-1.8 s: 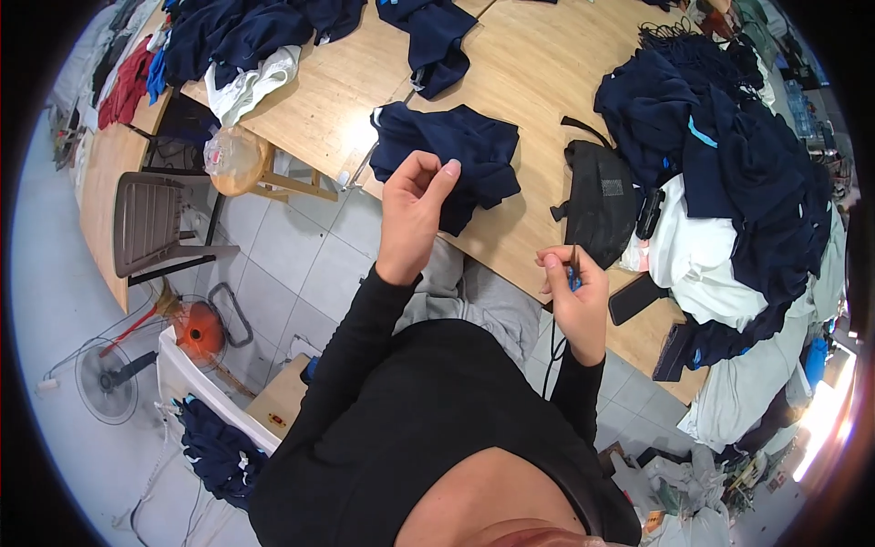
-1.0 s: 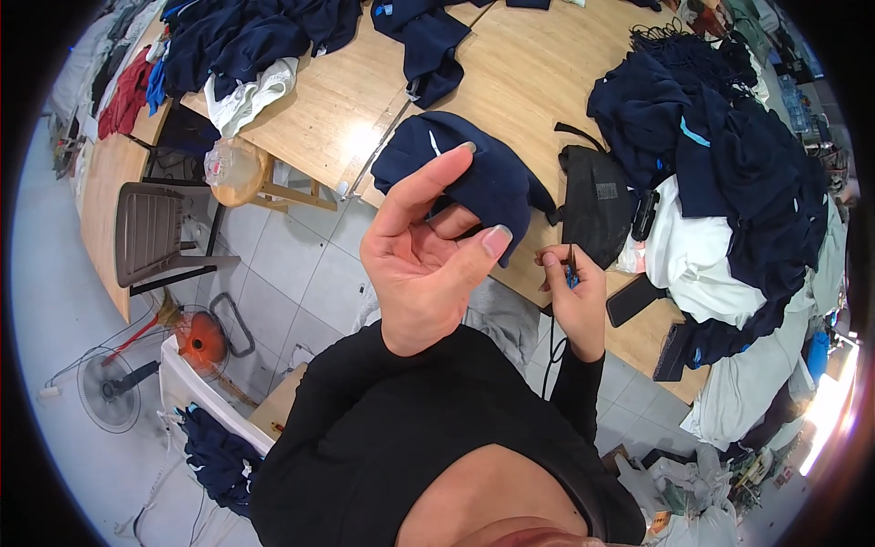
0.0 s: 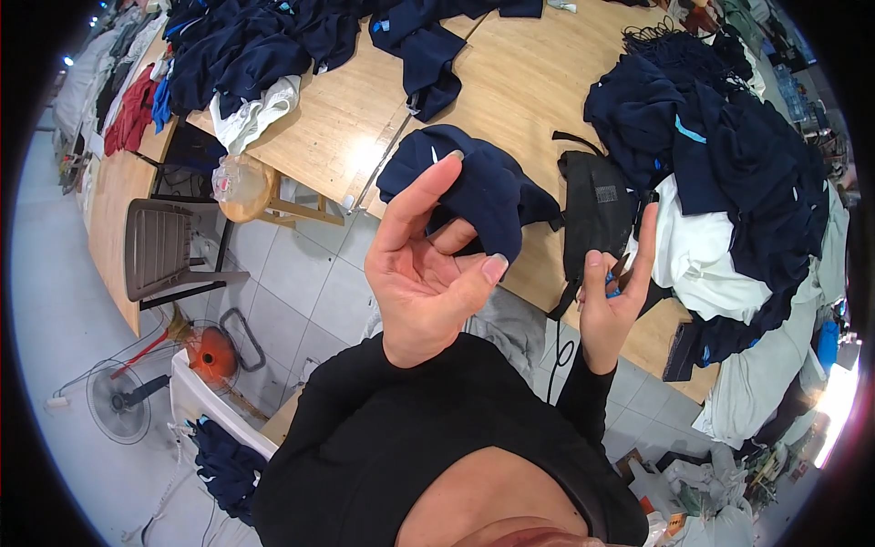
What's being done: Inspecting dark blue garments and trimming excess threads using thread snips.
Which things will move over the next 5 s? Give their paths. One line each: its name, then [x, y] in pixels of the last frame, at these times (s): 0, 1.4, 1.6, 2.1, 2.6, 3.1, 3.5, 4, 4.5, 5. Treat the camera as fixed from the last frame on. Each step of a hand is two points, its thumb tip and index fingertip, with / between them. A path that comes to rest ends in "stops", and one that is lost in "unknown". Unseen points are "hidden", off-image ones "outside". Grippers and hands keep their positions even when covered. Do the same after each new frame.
dark blue garment with white label: [476, 181] [470, 178] [470, 176] [471, 183] [474, 200] [472, 199] [473, 197] [470, 196] [497, 116] [527, 111]
blue thread snips: [615, 278] [606, 331] [573, 283] [550, 251] [538, 253] [533, 251] [532, 250] [548, 263] [736, 115] [672, 203]
left hand: [492, 266]/[438, 160] [508, 259]/[370, 166] [501, 261]/[368, 167] [434, 233]/[380, 178] [428, 221]/[435, 191] [433, 206]/[439, 177] [431, 211]/[435, 179] [401, 225]/[413, 199] outside [379, 128]/[390, 107]
right hand: [596, 250]/[645, 206] [584, 285]/[590, 272] [549, 255]/[554, 250] [531, 235]/[539, 221] [528, 248]/[531, 233] [525, 247]/[528, 232] [524, 247]/[528, 232] [537, 256]/[542, 239] [696, 96]/[697, 82] [647, 203]/[647, 179]

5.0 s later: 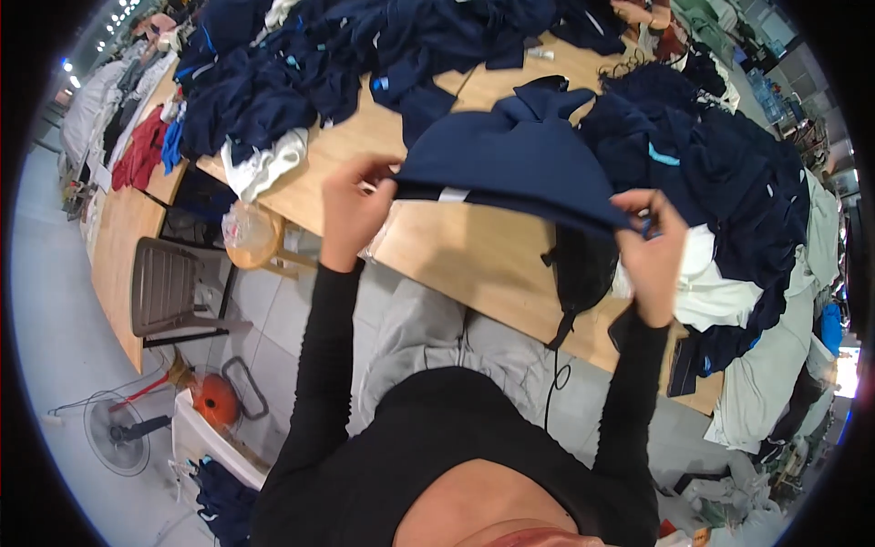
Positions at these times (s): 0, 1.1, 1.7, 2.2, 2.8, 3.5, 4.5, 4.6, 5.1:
dark blue garment with white label: [513, 157] [494, 196] [484, 220] [490, 207] [497, 189] [503, 188] [517, 186] [520, 185] [519, 192]
blue thread snips: [647, 222] [538, 262] [574, 275] [527, 277] [518, 263] [539, 292] [546, 297] [544, 302] [558, 298]
left hand: [385, 179]/[394, 160] [433, 263]/[441, 252] [438, 279]/[458, 244] [442, 262]/[437, 247] [454, 275]/[444, 247] [450, 231]/[460, 222] [479, 260]/[472, 231] [490, 271]/[482, 232] [473, 257]/[464, 245]
right hand: [625, 226]/[621, 204] [515, 249]/[518, 248] [531, 262]/[541, 257] [489, 263]/[497, 258] [480, 268]/[477, 248] [496, 273]/[499, 261] [504, 254]/[514, 246] [507, 261]/[516, 249] [516, 267]/[528, 251]

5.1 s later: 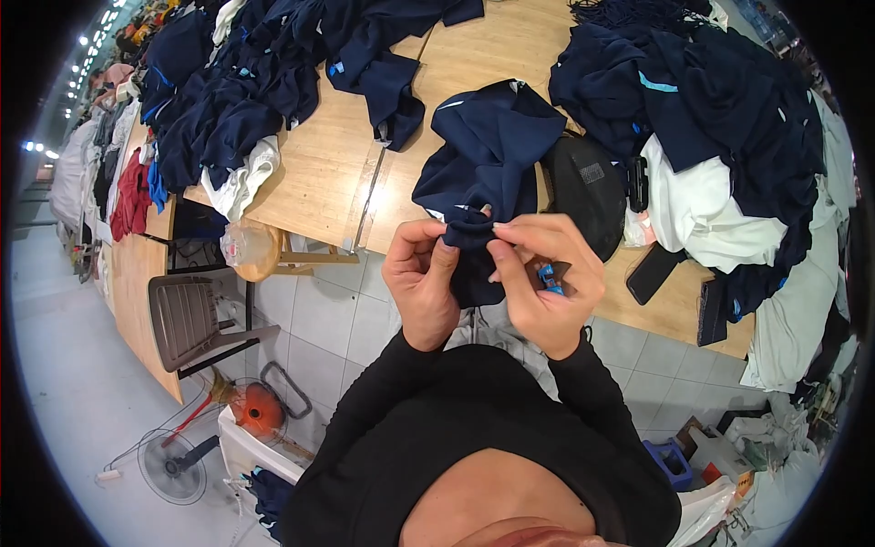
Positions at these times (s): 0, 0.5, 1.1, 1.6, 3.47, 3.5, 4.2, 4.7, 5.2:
dark blue garment with white label: [485, 157] [486, 171] [482, 167] [494, 154] [499, 170] [499, 169] [497, 163] [468, 172] [392, 189]
blue thread snips: [550, 275] [562, 272] [513, 318] [548, 272] [554, 295] [548, 294] [557, 304] [527, 270] [519, 207]
left hand: [449, 240]/[438, 229] [429, 235]/[401, 213] [412, 195]/[390, 175] [483, 272]/[475, 233] [476, 279]/[438, 261] [474, 277]/[434, 256] [504, 272]/[528, 240] [305, 188]/[327, 178] [434, 210]/[438, 191]
right hand: [497, 244]/[504, 227] [523, 244]/[522, 236] [494, 306]/[473, 290] [508, 253]/[512, 247] [502, 268]/[510, 244] [500, 265]/[505, 239] [508, 267]/[512, 252] [495, 257]/[496, 238] [521, 233]/[533, 205]

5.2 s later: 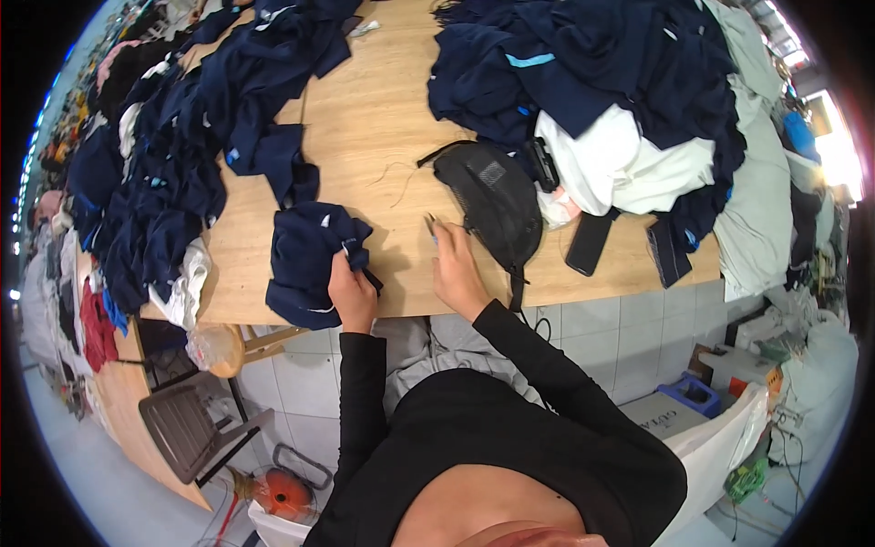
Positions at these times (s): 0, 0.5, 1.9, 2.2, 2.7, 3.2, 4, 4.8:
black waist bag: [492, 198] [480, 188] [448, 194] stops
white fabric strip: hidden hidden hidden hidden [487, 146] [487, 146] [448, 141] [376, 260]
small black device: [543, 164] [543, 164] [543, 192] stops
dark blue garment with light blue stripe: [567, 79] [567, 79] [567, 79] [567, 79] [559, 47] [562, 72] stops
white garment: [615, 164] [615, 164] [615, 164] [615, 164] [639, 160] [620, 169] stops
left hand: [354, 265]/[351, 246] [374, 276]/[371, 257] [377, 275]/[373, 257] [378, 274]/[374, 255] [376, 273]/[373, 255] [384, 270]/[377, 252] [331, 297]/[336, 284] [358, 277]/[359, 267]
right hand: [442, 256]/[442, 226] [483, 238]/[504, 208] [549, 208]/[550, 206] [518, 184]/[517, 172] [549, 70]/[548, 61] [517, 142]/[516, 139] [455, 138]/[456, 139] [375, 262]/[373, 257]

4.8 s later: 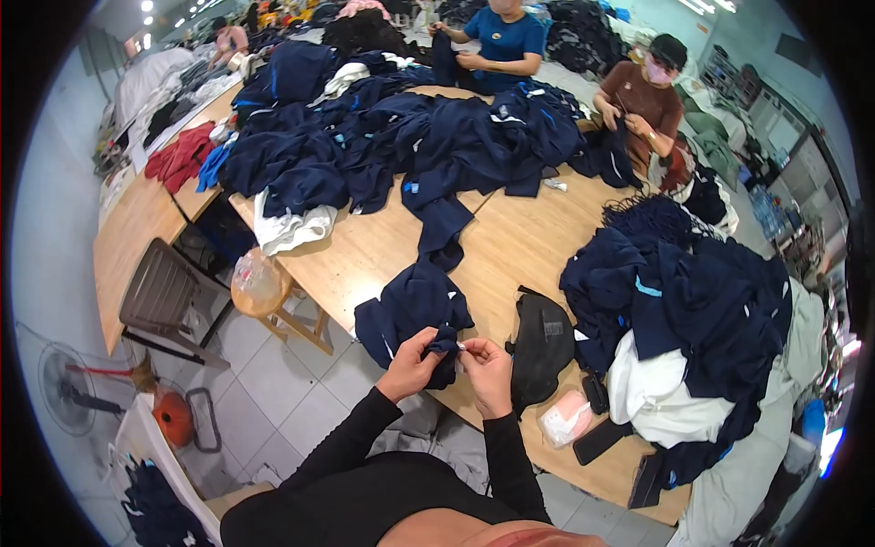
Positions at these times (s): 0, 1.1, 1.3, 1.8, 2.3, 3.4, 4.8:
white fabric strip: [462, 349] [466, 359] [461, 362] [454, 370] [478, 369] [489, 372] [463, 369]
left hand: [445, 348]/[451, 343] [450, 350]/[455, 346] [444, 347]/[450, 343] [440, 348]/[443, 350] [452, 375]/[464, 365] [458, 375]/[464, 371] [436, 361]/[449, 353]
right hand: [460, 349]/[462, 345] [471, 354]/[478, 350] [467, 362]/[474, 354] [451, 377]/[458, 367] [489, 367]/[495, 360] [482, 369]/[484, 362] [465, 378]/[468, 353]

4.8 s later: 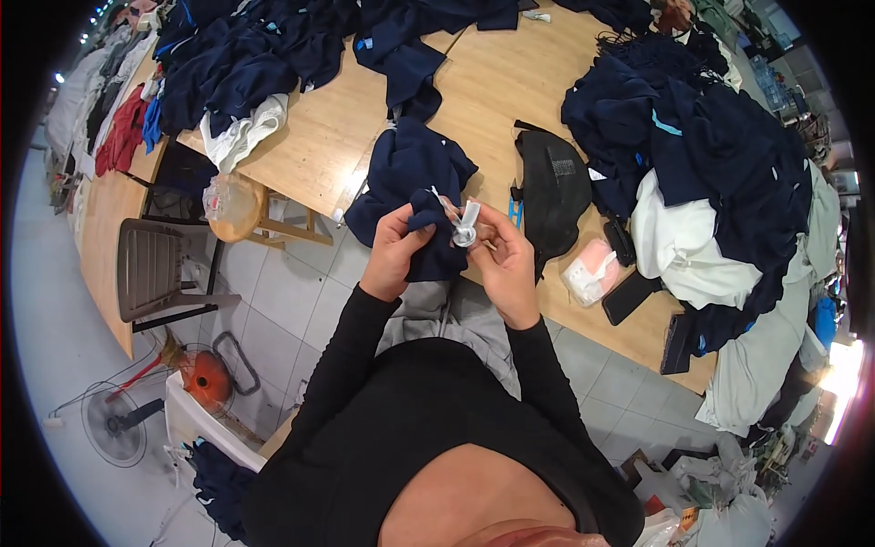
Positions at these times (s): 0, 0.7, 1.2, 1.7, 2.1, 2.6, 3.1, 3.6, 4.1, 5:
dark blue garment with white label: [410, 185] [421, 189] [424, 200] [425, 192] [426, 186] [424, 192] [424, 192] stops
white fabric strip: [466, 227] [487, 231] [509, 229] [501, 226] [458, 238] [511, 222] [492, 216] [504, 223] [494, 210] [488, 208]
left hand: [431, 224]/[445, 211] [445, 251]/[459, 242] [415, 273]/[432, 266] [414, 244]/[427, 235] [432, 244]/[445, 237] [460, 252]/[479, 228] [456, 247]/[470, 238] [461, 254]/[475, 247] [453, 240]/[468, 228] [448, 235]/[465, 224]
right hand: [471, 238]/[468, 206] [504, 214]/[500, 219] [591, 191]/[586, 192] [572, 218]/[571, 210] [465, 247]/[462, 231] [514, 225]/[496, 220] [556, 229]/[543, 240] [516, 225]/[509, 219] [507, 237]/[511, 216] [585, 233]/[586, 223]

